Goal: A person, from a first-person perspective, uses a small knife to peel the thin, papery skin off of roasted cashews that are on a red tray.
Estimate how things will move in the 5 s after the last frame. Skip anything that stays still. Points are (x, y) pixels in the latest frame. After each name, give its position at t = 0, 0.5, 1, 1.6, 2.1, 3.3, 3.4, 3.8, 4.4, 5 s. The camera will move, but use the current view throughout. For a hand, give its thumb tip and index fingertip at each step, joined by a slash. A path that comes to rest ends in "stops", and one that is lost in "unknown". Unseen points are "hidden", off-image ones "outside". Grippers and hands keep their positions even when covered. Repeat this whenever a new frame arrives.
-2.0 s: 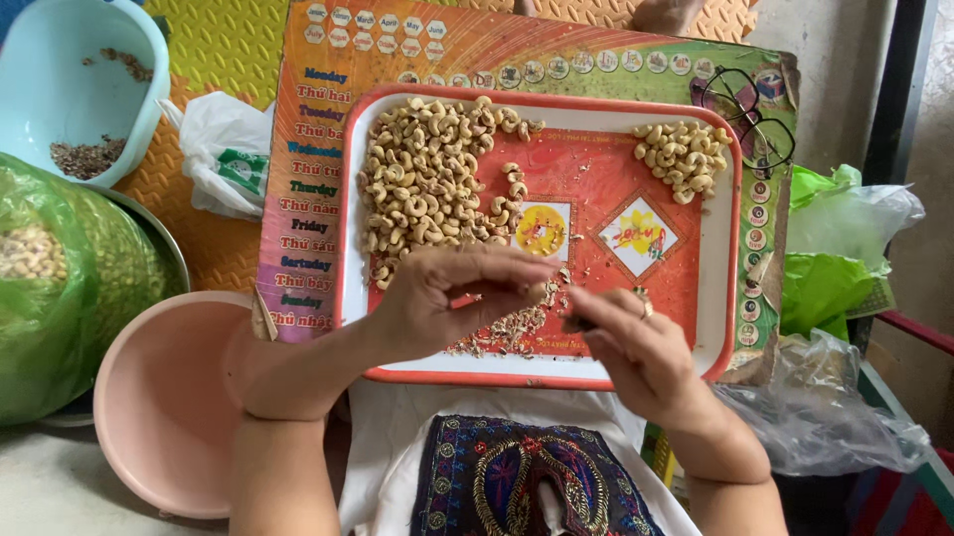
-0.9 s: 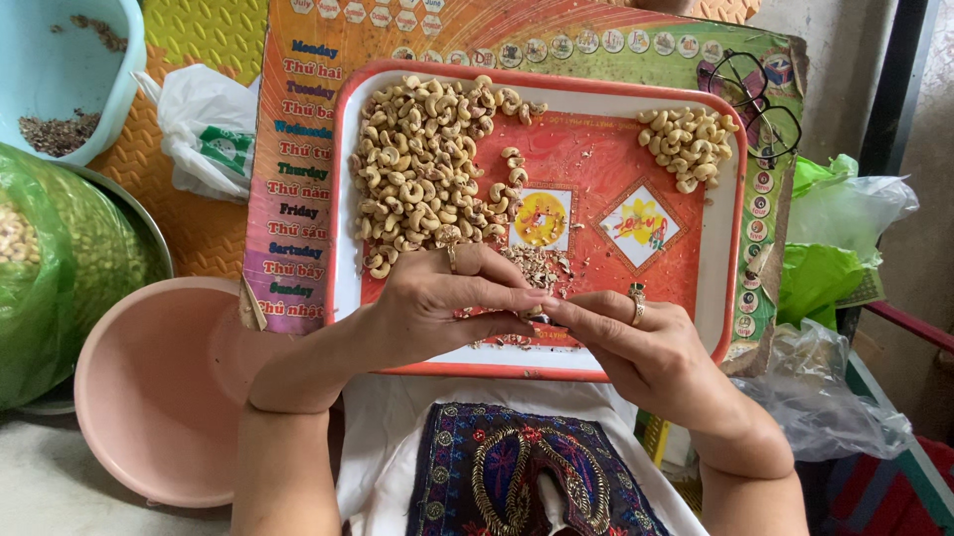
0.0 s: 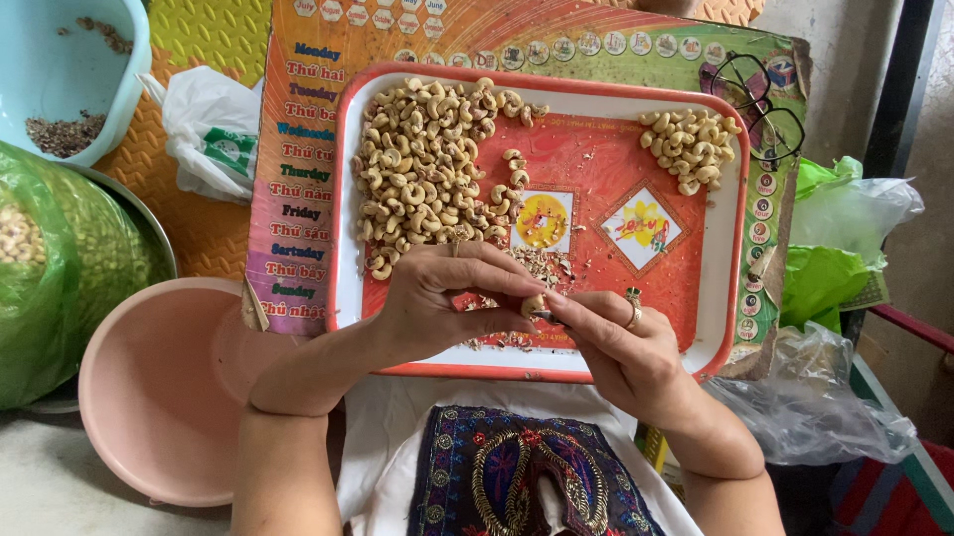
small dark-handled knife: (550, 316) (576, 320) hidden hidden (553, 317) hidden hidden hidden hidden hidden

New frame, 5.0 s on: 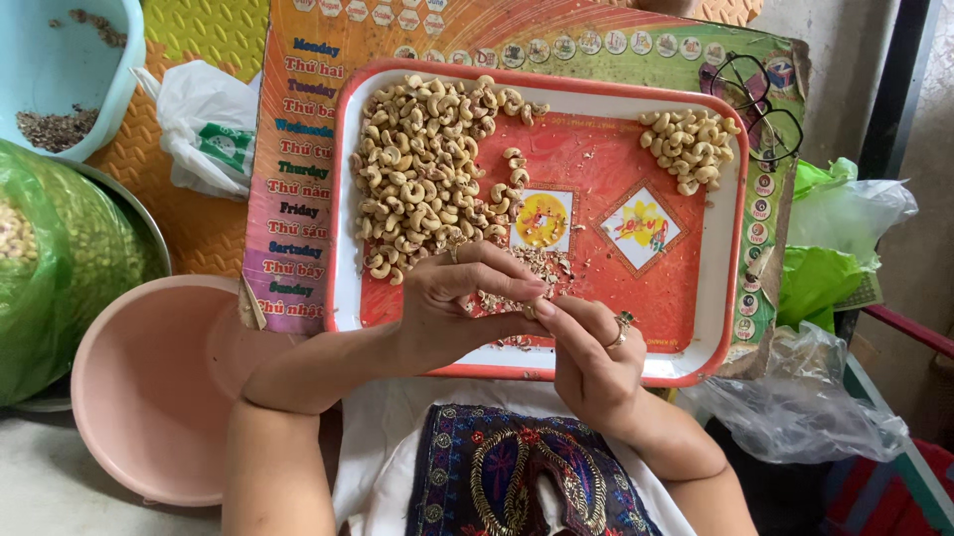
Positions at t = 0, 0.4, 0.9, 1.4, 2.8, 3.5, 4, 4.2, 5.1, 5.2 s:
small dark-handled knife: hidden (554, 329) (554, 324) (554, 319) (589, 279) (617, 308) (780, 157) (743, 142) (707, 195) (655, 191)
roasted cashew: (531, 310) (539, 308) (537, 305) (543, 301) (534, 266) hidden hidden hidden hidden hidden
left hand: (543, 328)/(537, 291) (546, 332)/(545, 294) (544, 323)/(542, 284) (547, 329)/(544, 288) (540, 288)/(534, 250) (576, 307)/(589, 294) (525, 324)/(530, 315) (526, 320)/(531, 313) (529, 160)/(527, 158) (539, 220)/(551, 204)
right hand: (567, 323)/(534, 303) (565, 324)/(547, 304) (570, 311)/(543, 296) (565, 326)/(551, 300) (589, 283)/(573, 246) (572, 292)/(576, 278) (757, 153)/(773, 133) (728, 139)/(734, 127) (685, 185)/(672, 163) (637, 186)/(626, 162)

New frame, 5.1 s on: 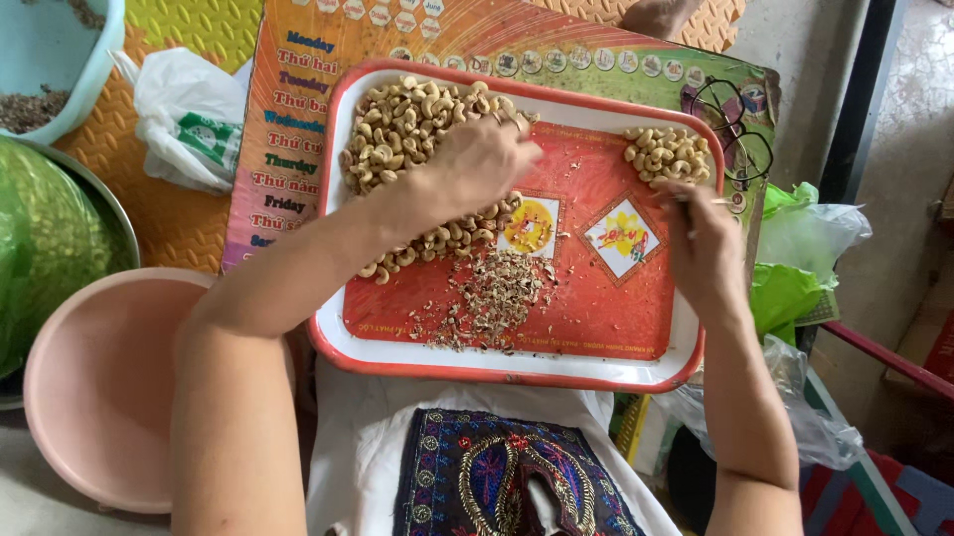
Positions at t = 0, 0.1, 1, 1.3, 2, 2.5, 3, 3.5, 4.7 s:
small dark-handled knife: (686, 214) (637, 209) (594, 241) (575, 283) (525, 321) (528, 317) (531, 336) (519, 344) hidden
roasted cashew: hidden hidden hidden (502, 165) (507, 304) (508, 306) (510, 312) (506, 323) (503, 317)
left hand: (518, 172)/(517, 170) (527, 231)/(539, 216) (475, 179)/(484, 187) (490, 171)/(507, 159) (502, 323)/(521, 285) (500, 320)/(520, 279) (500, 326)/(523, 288) (494, 334)/(520, 299) (502, 336)/(514, 297)
right hand: (666, 204)/(654, 182) (621, 203)/(611, 180) (573, 244)/(558, 206) (586, 296)/(559, 260) (549, 330)/(518, 306) (544, 328)/(521, 299) (542, 345)/(532, 312) (545, 351)/(525, 326) (548, 340)/(509, 322)

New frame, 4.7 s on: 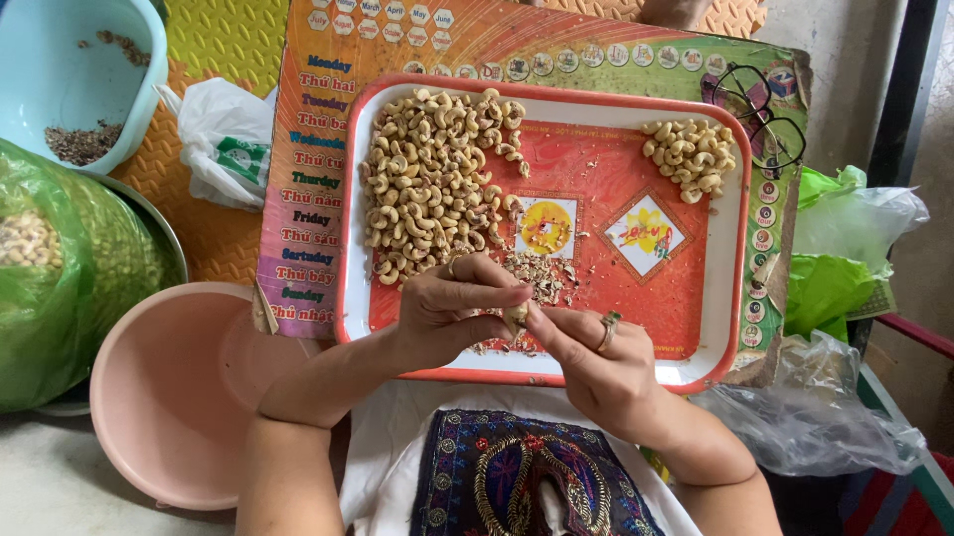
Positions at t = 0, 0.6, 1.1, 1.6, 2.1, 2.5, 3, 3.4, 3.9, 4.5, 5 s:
small dark-handled knife: hidden (544, 323) (535, 321) (537, 327) (539, 333) (534, 330) (537, 326) (574, 329) (552, 336) (549, 329) (553, 325)
roasted cashew: (516, 314) (513, 297) (521, 307) (512, 295) (518, 311) (521, 317) (524, 313) (525, 313) (520, 314) (523, 306) (523, 316)
left hand: (516, 334)/(526, 294) (515, 322)/(519, 274) (531, 330)/(532, 292) (516, 320)/(515, 279) (523, 335)/(525, 293) (527, 341)/(529, 297) (528, 336)/(533, 296) (526, 333)/(532, 296) (521, 334)/(522, 297) (518, 326)/(523, 287) (517, 337)/(520, 301)
right hand: (562, 336)/(522, 319) (557, 329)/(542, 296) (571, 325)/(534, 306) (562, 322)/(515, 300) (576, 340)/(542, 318) (568, 335)/(535, 315) (572, 331)/(539, 308) (565, 323)/(539, 298) (576, 351)/(562, 317) (568, 339)/(547, 310) (563, 340)/(542, 317)

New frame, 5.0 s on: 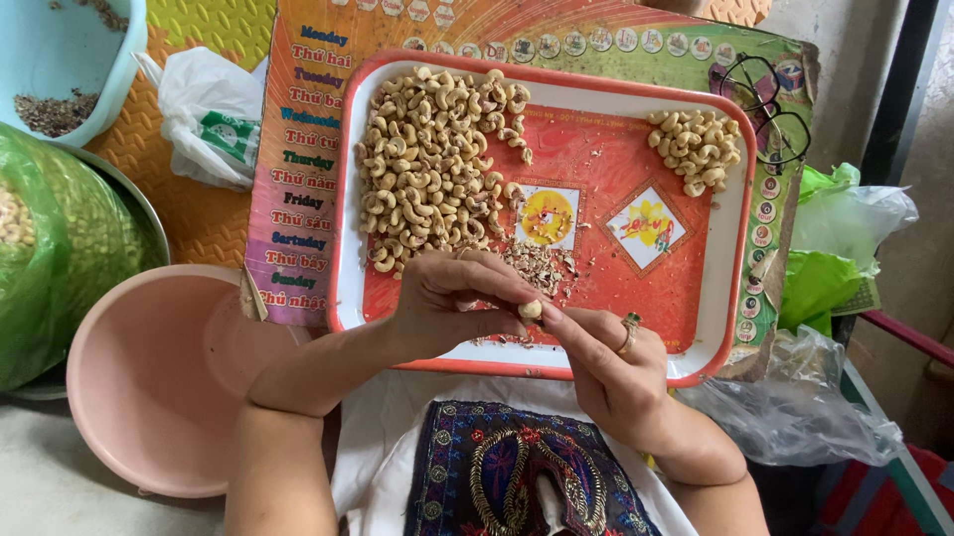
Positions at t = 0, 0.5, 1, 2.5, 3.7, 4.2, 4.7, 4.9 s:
small dark-handled knife: (560, 319) (564, 316) (567, 313) (561, 312) (549, 312) (580, 329) stops
roasted cashew: (531, 310) (531, 312) (523, 306) (535, 282) (530, 299) (540, 298) stops
left hand: (523, 331)/(529, 294) (528, 330)/(530, 301) (526, 334)/(525, 295) (531, 296)/(536, 264) (533, 326)/(531, 274) (546, 325)/(544, 280) (531, 320)/(538, 283) (537, 327)/(541, 283)
right hand: (569, 335)/(549, 311) (577, 342)/(548, 317) (586, 329)/(563, 302) (565, 325)/(553, 282) (557, 318)/(547, 292) (566, 327)/(559, 292) (569, 336)/(562, 287) (566, 333)/(559, 295)

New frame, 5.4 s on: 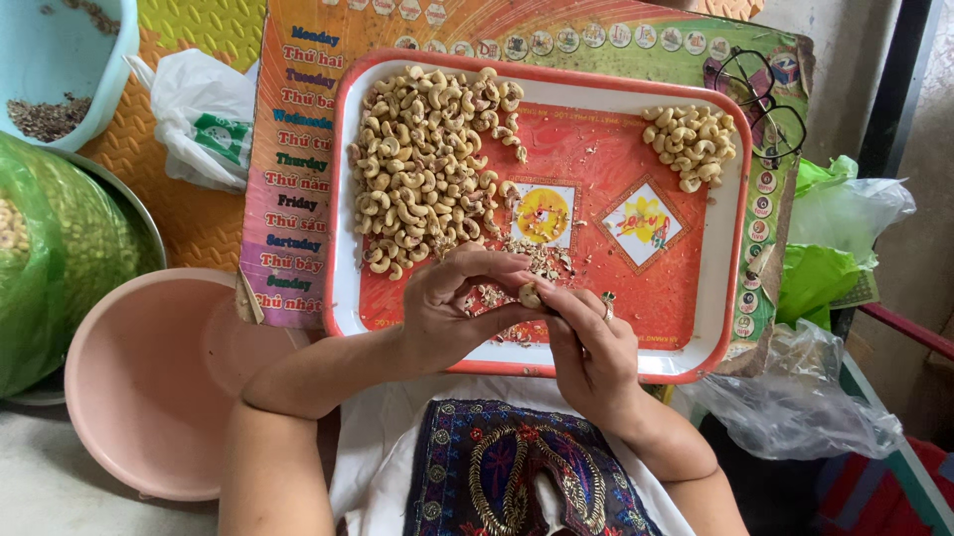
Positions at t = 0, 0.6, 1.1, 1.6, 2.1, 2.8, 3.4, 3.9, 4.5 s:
small dark-handled knife: (558, 314) (580, 312) (568, 321) (554, 314) (551, 313) (577, 309) (578, 312) (579, 314) hidden
roasted cashew: (529, 295) (530, 285) (533, 283) (536, 283) (533, 284) (535, 285) (529, 288) (521, 276) (527, 291)
left hand: (534, 314)/(526, 261) (522, 297)/(533, 269) (515, 282)/(528, 268) (519, 288)/(527, 266) (526, 300)/(532, 266) (529, 305)/(529, 269) (533, 313)/(521, 285) (517, 294)/(516, 262) (522, 309)/(520, 277)
right hand: (555, 316)/(541, 283) (586, 329)/(573, 280) (565, 329)/(548, 284) (555, 323)/(545, 287) (556, 321)/(541, 289) (579, 313)/(574, 274) (554, 319)/(542, 288) (570, 317)/(559, 278) (551, 321)/(536, 291)

